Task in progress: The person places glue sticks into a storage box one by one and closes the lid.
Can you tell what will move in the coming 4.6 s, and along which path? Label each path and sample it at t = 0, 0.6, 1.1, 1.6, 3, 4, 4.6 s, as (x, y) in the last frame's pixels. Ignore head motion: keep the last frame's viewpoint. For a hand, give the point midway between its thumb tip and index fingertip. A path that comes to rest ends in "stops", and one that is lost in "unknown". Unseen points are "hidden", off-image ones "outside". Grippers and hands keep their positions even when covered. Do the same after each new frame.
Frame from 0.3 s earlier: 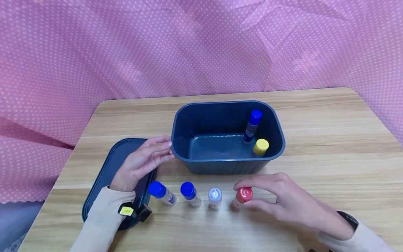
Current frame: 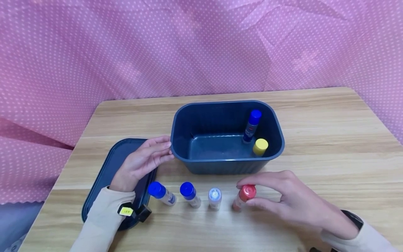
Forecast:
red-capped glue stick: (244, 197) (248, 197) (250, 193) (251, 191) (252, 190) (258, 176) (259, 168)
right hand: (240, 196) (245, 195) (247, 188) (248, 187) (249, 186) (261, 173) (262, 163)

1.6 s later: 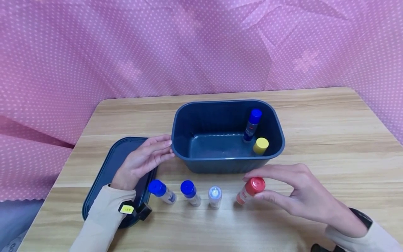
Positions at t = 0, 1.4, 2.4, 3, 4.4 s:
red-capped glue stick: (251, 190) (252, 190) (258, 176) (259, 169) (259, 153)
right hand: (248, 187) (249, 186) (261, 174) (263, 163) (262, 143)

